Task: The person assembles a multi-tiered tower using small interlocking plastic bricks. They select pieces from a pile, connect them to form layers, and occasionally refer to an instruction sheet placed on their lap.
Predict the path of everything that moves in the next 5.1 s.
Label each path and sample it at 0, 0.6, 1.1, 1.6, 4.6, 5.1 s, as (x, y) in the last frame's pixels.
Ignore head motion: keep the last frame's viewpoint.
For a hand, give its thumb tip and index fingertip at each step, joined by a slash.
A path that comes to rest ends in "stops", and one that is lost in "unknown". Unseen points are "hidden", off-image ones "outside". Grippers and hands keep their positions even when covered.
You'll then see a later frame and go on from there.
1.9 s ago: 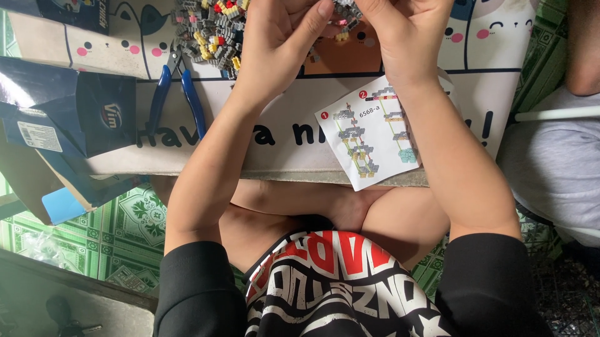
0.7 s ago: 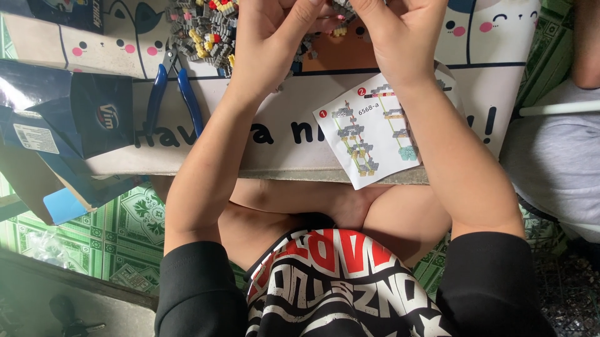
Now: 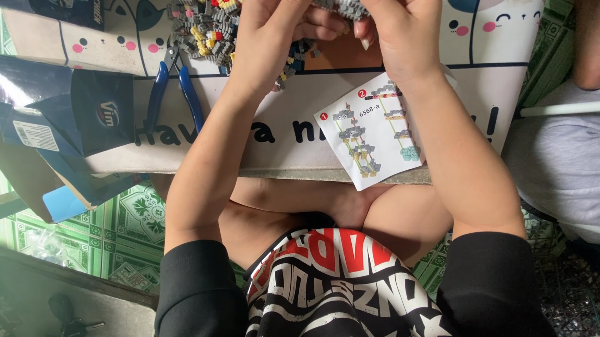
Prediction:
left hand: outside outside/(321, 2) (311, 4)/outside (311, 1)/outside (342, 17)/(332, 1) (336, 22)/outside
right hand: outside outside (335, 11)/outside (331, 7)/outside (363, 7)/(359, 25) (342, 17)/(343, 14)

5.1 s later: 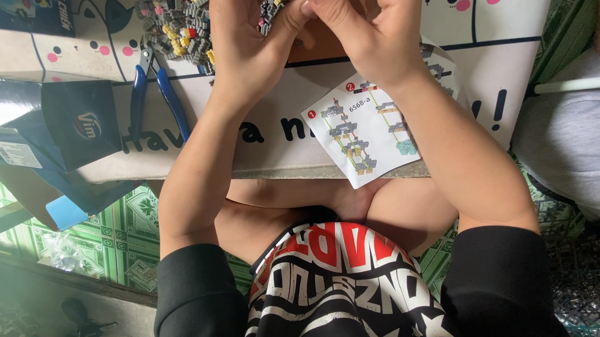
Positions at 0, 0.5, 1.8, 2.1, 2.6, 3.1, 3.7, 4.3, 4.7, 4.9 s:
left hand: (309, 6)/outside (292, 1)/outside outside outside outside outside (113, 232)/(113, 226) (341, 247)/(353, 162) (311, 285)/(376, 218) (229, 216)/(234, 218)
right hand: outside outside/(338, 13) outside/(318, 14) (310, 8)/(305, 9) (302, 11)/(300, 6) outside/(317, 13) outside/(308, 9) outside/(305, 12) outside/(307, 5) outside

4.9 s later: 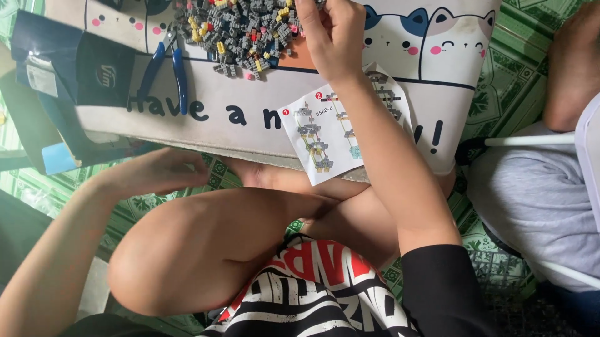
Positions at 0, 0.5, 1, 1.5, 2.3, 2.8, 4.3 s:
grey brick assembly: hidden outside (277, 2) (264, 6) (282, 10) (286, 20) (279, 12)
paper instruction sheet: (341, 126) (341, 126) (341, 126) (322, 111) (340, 123) (313, 115) (313, 115)
left hand: (199, 183)/(204, 187) outside/(274, 7) outside/(258, 15) outside/(243, 23) (252, 13)/(260, 25) (259, 17)/(267, 33) (254, 19)/(266, 13)
right hand: outside/(303, 18) (307, 10)/(293, 11) (302, 13)/(292, 35) (251, 118)/(261, 119) (318, 137)/(323, 116) (303, 27)/(299, 41) (291, 32)/(292, 17)

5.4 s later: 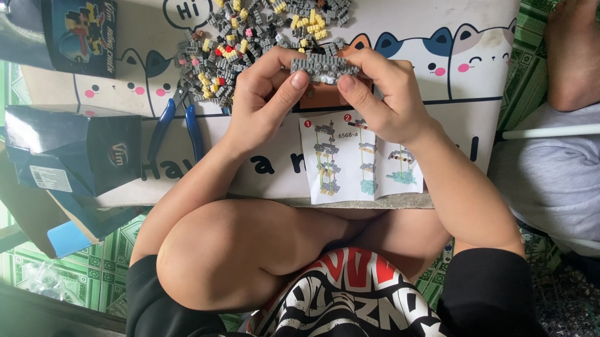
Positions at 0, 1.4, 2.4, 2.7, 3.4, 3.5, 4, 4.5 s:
grey brick assembly: (324, 68) (324, 81) (313, 94) (323, 90) (368, 95) (366, 92) (358, 95) (358, 95)
left hand: (303, 77)/(309, 72) (305, 84)/(307, 93) (313, 102)/(306, 105) (284, 67)/(276, 48) (278, 50)/(259, 37) (279, 49)/(272, 37) (310, 79)/(305, 69) (317, 92)/(317, 77)
right hand: (340, 83)/(333, 72) (343, 96)/(345, 97) (334, 109)/(334, 101) (341, 100)/(333, 80) (371, 89)/(364, 85) (361, 77)/(359, 76) (345, 68)/(338, 65) (336, 89)/(336, 81)

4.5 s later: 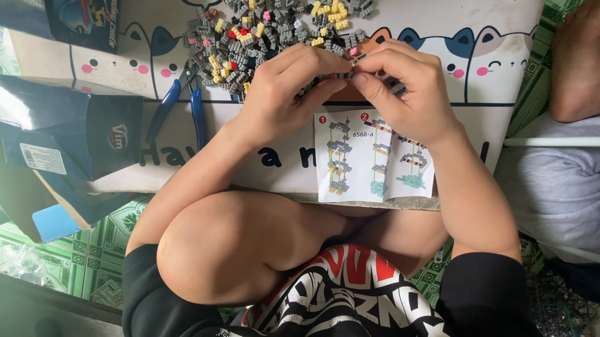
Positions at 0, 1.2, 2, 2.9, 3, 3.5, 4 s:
small grey brick: hidden hidden hidden (332, 62) (333, 56) (343, 67) (343, 72)
left hand: (339, 82)/(343, 66) (318, 49)/(321, 42) (323, 62)/(320, 54) (320, 59)/(336, 56) (327, 67)/(337, 48) (336, 78)/(342, 66) (334, 82)/(342, 72)
right hand: (356, 81)/(357, 72) (346, 73)/(353, 65) (334, 68)/(334, 66) (359, 61)/(354, 55) (362, 61)/(355, 57) (360, 76)/(366, 63) (359, 78)/(361, 65)

